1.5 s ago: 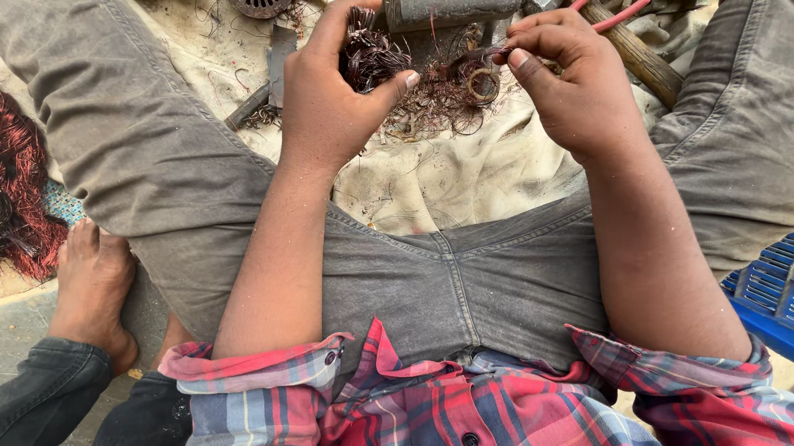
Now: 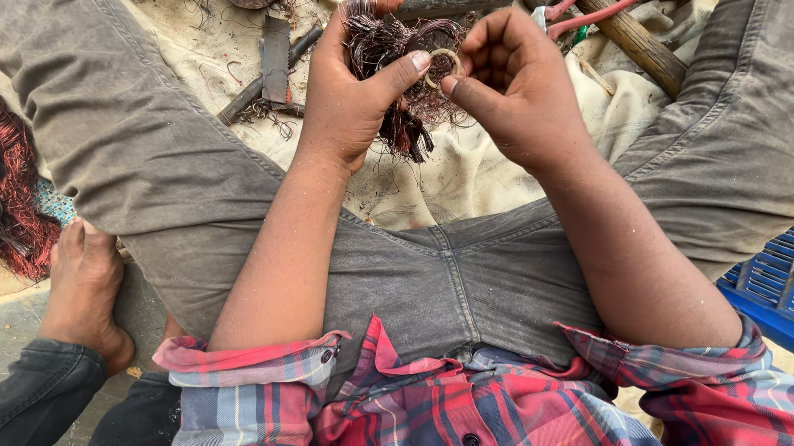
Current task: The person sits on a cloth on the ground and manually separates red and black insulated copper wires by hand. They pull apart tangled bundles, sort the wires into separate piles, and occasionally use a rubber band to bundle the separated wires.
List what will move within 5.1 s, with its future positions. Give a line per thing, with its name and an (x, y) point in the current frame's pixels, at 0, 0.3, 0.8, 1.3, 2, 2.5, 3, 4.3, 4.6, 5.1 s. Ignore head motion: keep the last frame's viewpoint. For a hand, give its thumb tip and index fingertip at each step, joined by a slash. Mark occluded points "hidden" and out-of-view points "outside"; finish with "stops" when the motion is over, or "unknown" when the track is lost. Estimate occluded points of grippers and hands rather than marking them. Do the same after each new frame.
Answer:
dark tangled copper wire bundle: (387, 68) (382, 64) (369, 59) (384, 68) (408, 80) (392, 69) (345, 67) (419, 68) (424, 66) (455, 57)
tan rubber band: (442, 68) (477, 49) (474, 83) hidden hidden hidden hidden hidden hidden hidden
left hand: (425, 61)/(397, 10) (414, 55)/(383, 5) (397, 44)/(365, 6) (411, 60)/(384, 2) (441, 66)/(419, 22) (355, 34)/outside (343, 20)/(331, 15) (468, 112)/(432, 43) (472, 108)/(428, 18) (462, 84)/(448, 45)
right hand: (453, 80)/(472, 54) (486, 52)/(509, 24) (486, 92)/(490, 77) (500, 41)/outside (482, 63)/(490, 58) (421, 119)/(422, 98) (388, 126)/(397, 117) (415, 153)/(414, 137) (423, 150)/(421, 134) (427, 128)/(430, 133)

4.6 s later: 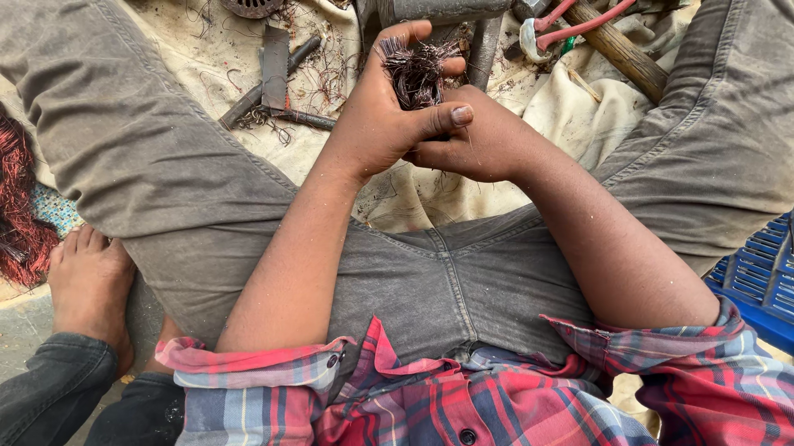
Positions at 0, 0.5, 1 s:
dark tangled copper wire bundle: (417, 74) (447, 66) (455, 54)
left hand: (464, 115)/(420, 28) (454, 91)/(440, 54) (443, 77)/(429, 73)
right hand: (416, 156)/(414, 140) (420, 134)/(423, 139) (424, 107)/(426, 110)

